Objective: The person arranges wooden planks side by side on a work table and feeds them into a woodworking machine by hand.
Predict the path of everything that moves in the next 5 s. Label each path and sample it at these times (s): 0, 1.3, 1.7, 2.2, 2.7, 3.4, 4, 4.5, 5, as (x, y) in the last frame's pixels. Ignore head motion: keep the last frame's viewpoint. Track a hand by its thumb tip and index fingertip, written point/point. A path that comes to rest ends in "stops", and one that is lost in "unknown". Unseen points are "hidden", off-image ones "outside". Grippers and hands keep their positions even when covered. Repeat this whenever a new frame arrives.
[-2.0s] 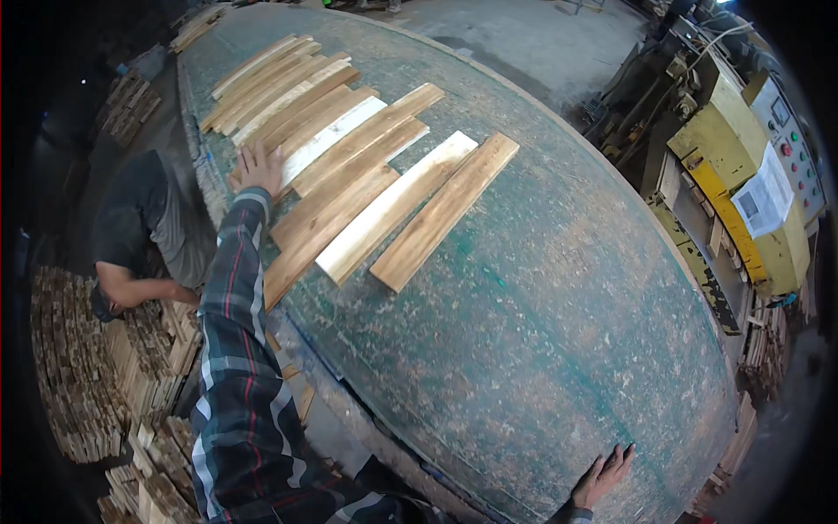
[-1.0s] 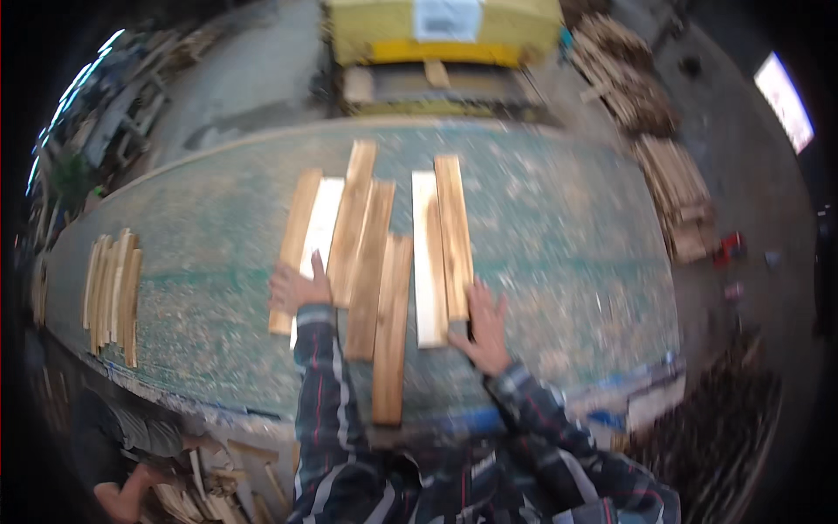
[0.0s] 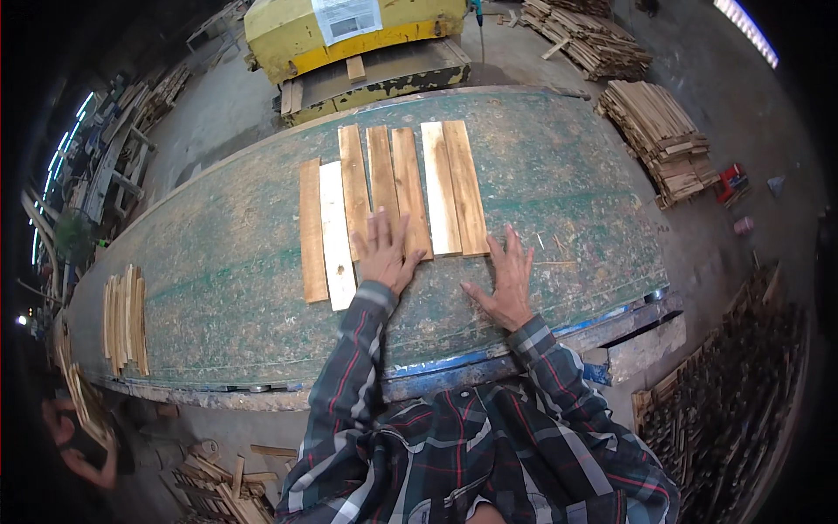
batch of wooden planks: (390, 203) (399, 227) (396, 229) (395, 226) (390, 236) (351, 74) stops
left hand: (420, 257)/(400, 218) (360, 281)/(337, 258) (424, 307)/(408, 269) (379, 305)/(336, 270) (380, 306)/(327, 276) (332, 182)/(329, 173) unknown
right hand: (462, 288)/(488, 239) (445, 274)/(476, 226) (442, 310)/(457, 257) (454, 300)/(481, 237) (437, 295)/(469, 232) (418, 144)/(422, 151) (399, 288)/(399, 259) (408, 276)/(404, 247) (427, 259)/(429, 240)

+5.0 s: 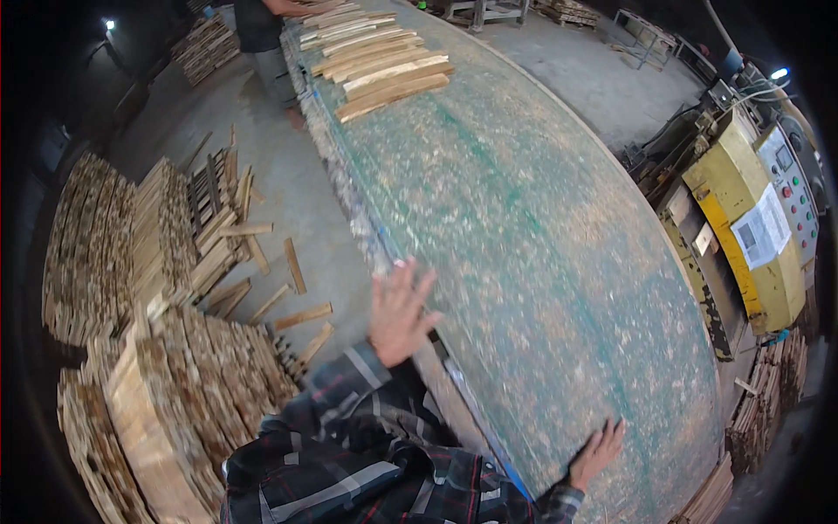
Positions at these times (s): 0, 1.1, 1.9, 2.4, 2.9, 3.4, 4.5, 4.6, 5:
batch of wooden planks: (382, 72) (385, 97) (494, 171) (615, 371) (619, 384) (628, 382) (660, 365) (675, 351) (733, 291)
brown wooden plank: hidden hidden (461, 129) (594, 336) (610, 275) (606, 304) (652, 299) (669, 289) (718, 250)
left hand: (435, 317)/(429, 273) (369, 67)/(350, 59) (462, 144)/(443, 117) (585, 341)/(571, 301) (589, 297)/(581, 259) (570, 412)/(602, 387) (575, 376)/(603, 315) (601, 367)/(625, 306) (691, 283)/(687, 269)
right hand: (598, 433)/(610, 423) (462, 235)/(487, 234) (470, 233)/(503, 228) (576, 425)/(614, 420) (533, 482)/(589, 476) (565, 465)/(604, 457) (594, 446)/(636, 437) (619, 433)/(656, 424) (713, 350)/(722, 350)

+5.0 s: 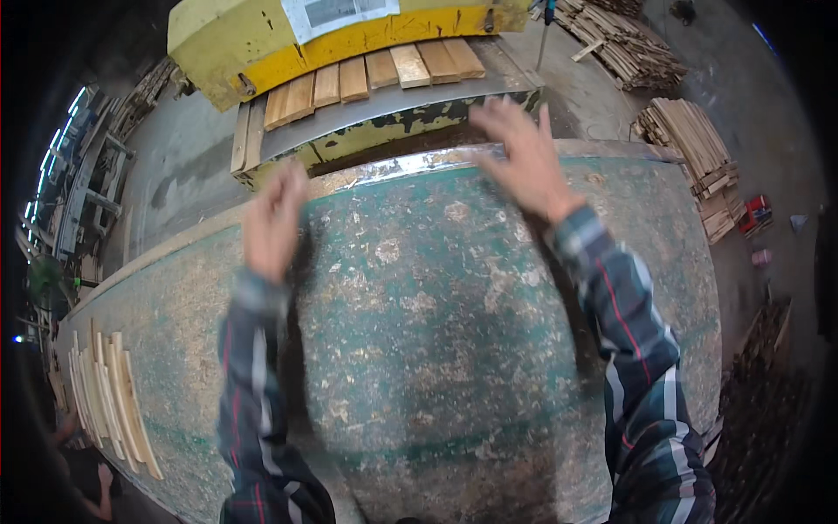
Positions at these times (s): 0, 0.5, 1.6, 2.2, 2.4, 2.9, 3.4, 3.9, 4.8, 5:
batch of wooden planks: (111, 397) (111, 397) (380, 485) (420, 465) (417, 443) (431, 436) (421, 411) (365, 169) (328, 96) (328, 96)
batch of wooden planks: hidden (151, 388) (151, 388) (151, 388) (151, 388) (151, 388) (151, 388) (151, 388) (168, 373) (177, 372)
pale wooden plank: hidden hidden (269, 469) (281, 472) (279, 454) (225, 442) stops
left hand: (311, 192)/(297, 181) outside/(272, 522) (359, 478)/(307, 447) (392, 471)/(354, 444) (334, 477)/(302, 457) (401, 471)/(347, 431) (416, 476)/(374, 426) (370, 251)/(329, 197) (122, 408)/(112, 416) (150, 400)/(139, 406)
right hand: (472, 158)/(488, 125) (512, 508)/(520, 511) (479, 472)/(517, 433) (506, 473)/(539, 418) (487, 482)/(534, 416) (474, 487)/(523, 424) (470, 484)/(506, 432) (451, 255)/(469, 180) (554, 418)/(576, 384) (560, 417)/(586, 383)

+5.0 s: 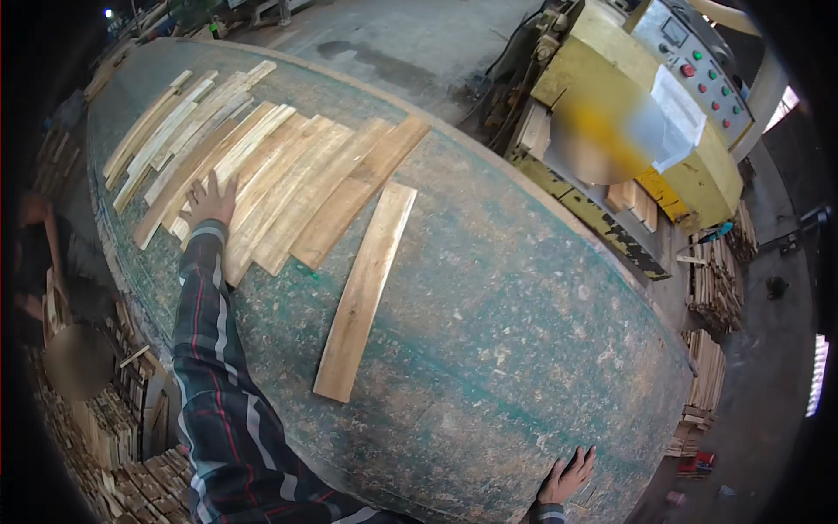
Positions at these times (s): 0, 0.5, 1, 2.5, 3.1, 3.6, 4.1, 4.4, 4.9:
batch of wooden planks: (295, 187) (389, 265) (524, 427) (528, 420) (541, 461) (556, 453) (564, 435) (588, 439) (627, 341)
pale wooden plank: (365, 288) (365, 288) (531, 459) (651, 342) (582, 464) (586, 478) (605, 472) (613, 466) (658, 371)
left hand: (244, 177)/(217, 168) (339, 260)/(311, 227) (456, 423)/(448, 384) (447, 412)/(445, 378) (437, 478)/(458, 435) (469, 439)/(483, 390) (446, 375)/(441, 333) (463, 416)/(454, 371) (511, 391)/(512, 342)
right hand: (564, 459)/(584, 450) (551, 457)/(575, 445) (495, 498)/(534, 484) (616, 376)/(646, 357) (497, 482)/(553, 466) (507, 486)/(561, 474) (491, 464)/(558, 454) (512, 482)/(572, 471) (555, 426)/(588, 402)

